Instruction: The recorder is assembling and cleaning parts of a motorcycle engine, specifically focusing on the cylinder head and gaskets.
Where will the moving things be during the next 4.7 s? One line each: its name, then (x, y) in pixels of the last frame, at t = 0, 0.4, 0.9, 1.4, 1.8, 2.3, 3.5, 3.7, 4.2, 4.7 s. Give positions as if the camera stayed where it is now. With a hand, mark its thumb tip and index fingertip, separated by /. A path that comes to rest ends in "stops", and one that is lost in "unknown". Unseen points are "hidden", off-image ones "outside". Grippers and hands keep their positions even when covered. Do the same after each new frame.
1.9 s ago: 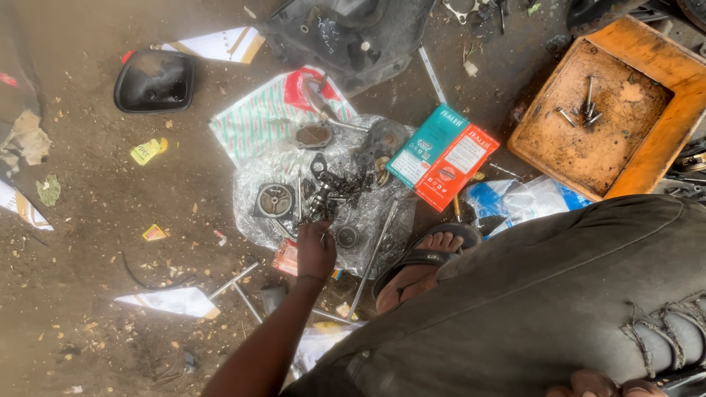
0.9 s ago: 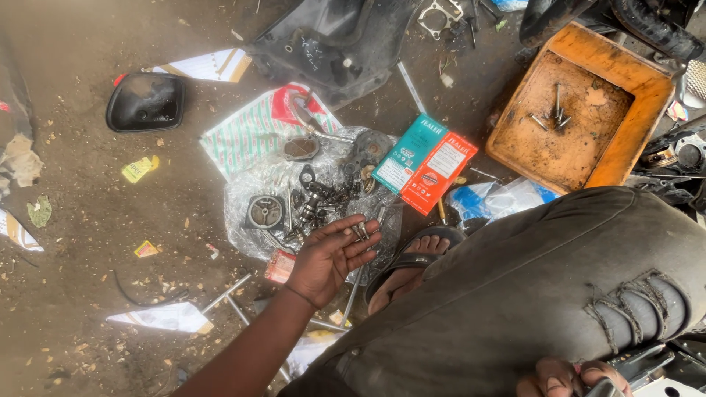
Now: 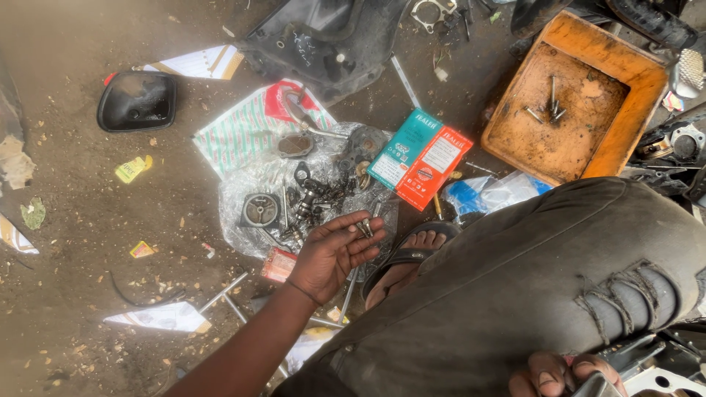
small metal bolts: (365, 227) (412, 216) (478, 353) outside outside outside hidden hidden hidden hidden
finned metal cylinder head cover: (596, 387) outside outside outside outside hidden hidden hidden outside outside
left hand: (353, 228)/(369, 214) (403, 215)/(422, 207) (470, 358)/(491, 345) outside outside outside outside outside outside outside
right hand: (616, 379)/(588, 368) outside outside outside outside outside outside outside outside outside

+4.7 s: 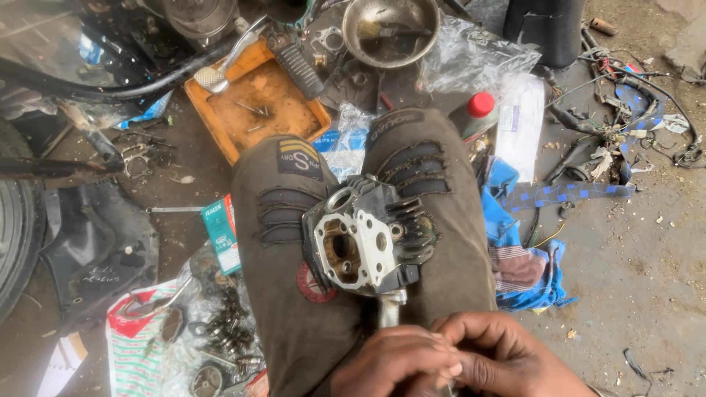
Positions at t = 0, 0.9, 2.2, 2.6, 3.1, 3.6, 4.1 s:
finned metal cylinder head cover: (443, 389) (415, 379) (401, 360) (407, 357) (417, 352) (390, 378) (396, 376)
left hand: (449, 362)/(442, 357) (325, 353)/(333, 339) (351, 353)/(360, 321) (369, 331)/(381, 325) (394, 334)/(411, 340) (398, 382)/(427, 328) outside/(408, 347)
right hand: (452, 363)/(441, 365) (445, 368)/(437, 372) (436, 372)/(424, 350) (412, 374)/(409, 364) (420, 362)/(423, 325) (435, 336)/(423, 321) outside/(467, 385)

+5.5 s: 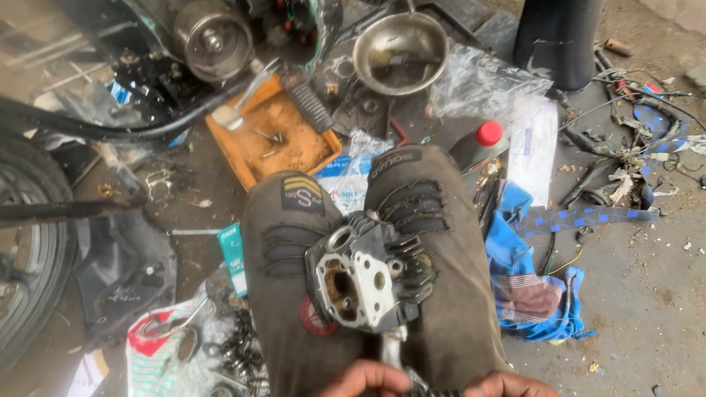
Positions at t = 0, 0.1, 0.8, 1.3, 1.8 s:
finned metal cylinder head cover: (430, 389) (423, 388) (398, 303) (388, 301) (390, 292)
right hand: (500, 393)/(473, 378) (495, 390)/(476, 369) (390, 336)/(405, 334) (394, 340)/(402, 332) (398, 330)/(404, 321)

